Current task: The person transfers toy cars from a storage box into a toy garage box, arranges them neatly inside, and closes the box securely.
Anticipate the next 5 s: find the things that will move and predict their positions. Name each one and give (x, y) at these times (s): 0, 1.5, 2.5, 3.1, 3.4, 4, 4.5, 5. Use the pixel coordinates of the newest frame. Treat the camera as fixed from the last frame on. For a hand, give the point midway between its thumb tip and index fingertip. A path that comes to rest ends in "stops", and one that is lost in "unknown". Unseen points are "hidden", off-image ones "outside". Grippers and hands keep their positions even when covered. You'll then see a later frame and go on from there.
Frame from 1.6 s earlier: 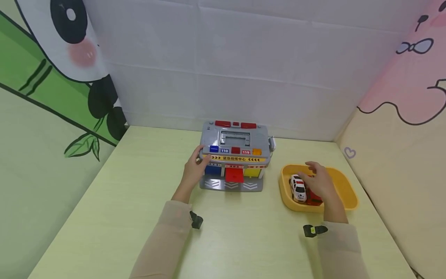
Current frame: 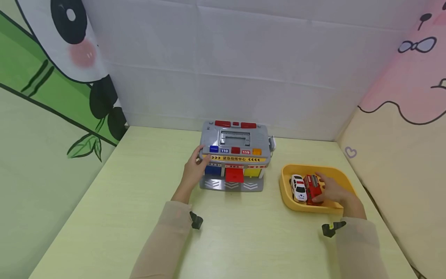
red toy fire truck: (314, 190) (313, 190) (318, 186) (315, 186) (310, 187) (299, 188) (289, 190) (277, 192)
right hand: (306, 186) (304, 188) (309, 183) (307, 182) (303, 183) (293, 184) (282, 186) (270, 188)

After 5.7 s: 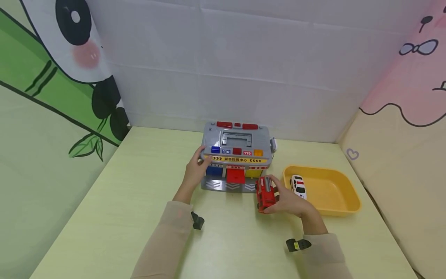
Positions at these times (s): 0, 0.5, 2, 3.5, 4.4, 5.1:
red toy fire truck: (266, 194) (257, 195) (238, 193) (236, 185) hidden hidden
right hand: (258, 191) (250, 191) (229, 187) stops

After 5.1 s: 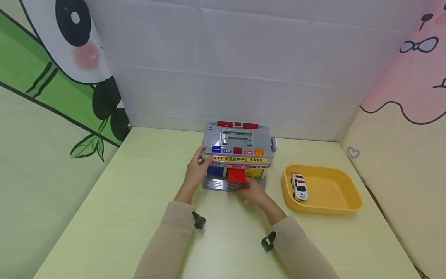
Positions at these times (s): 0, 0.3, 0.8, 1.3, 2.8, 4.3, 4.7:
right hand: (231, 186) (233, 183) (239, 176) (241, 174) (234, 164) (235, 164) (238, 166)

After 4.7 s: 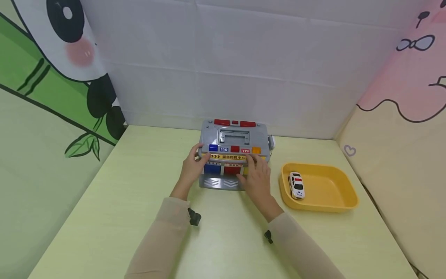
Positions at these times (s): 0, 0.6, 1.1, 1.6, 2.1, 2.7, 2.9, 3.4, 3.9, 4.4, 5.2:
white toy police car: (296, 186) (296, 186) (296, 186) (296, 186) (294, 182) (292, 178) (292, 178) (295, 181) (295, 183) stops
right hand: (236, 165) (245, 170) (257, 172) (265, 173) (271, 175) (276, 174) (278, 174) (283, 175) (287, 175) (290, 176) (292, 180)

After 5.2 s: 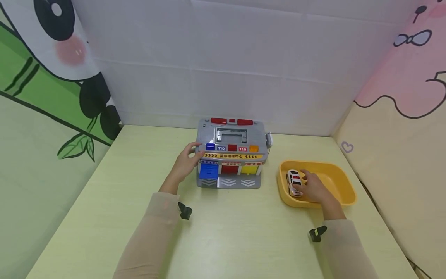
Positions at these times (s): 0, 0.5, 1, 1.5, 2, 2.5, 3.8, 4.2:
white toy police car: (294, 183) (294, 183) (293, 182) (293, 181) (294, 179) (293, 176) (269, 182) (258, 186)
right hand: (290, 178) (289, 179) (287, 178) (287, 176) (289, 173) (289, 171) (264, 176) (253, 179)

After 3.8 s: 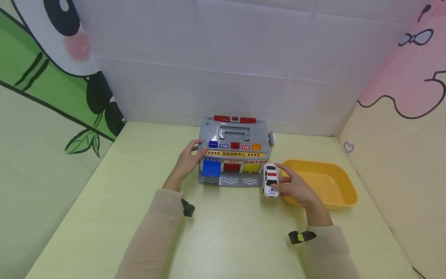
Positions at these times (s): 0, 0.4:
white toy police car: (271, 181) (259, 184)
right hand: (266, 174) (255, 178)

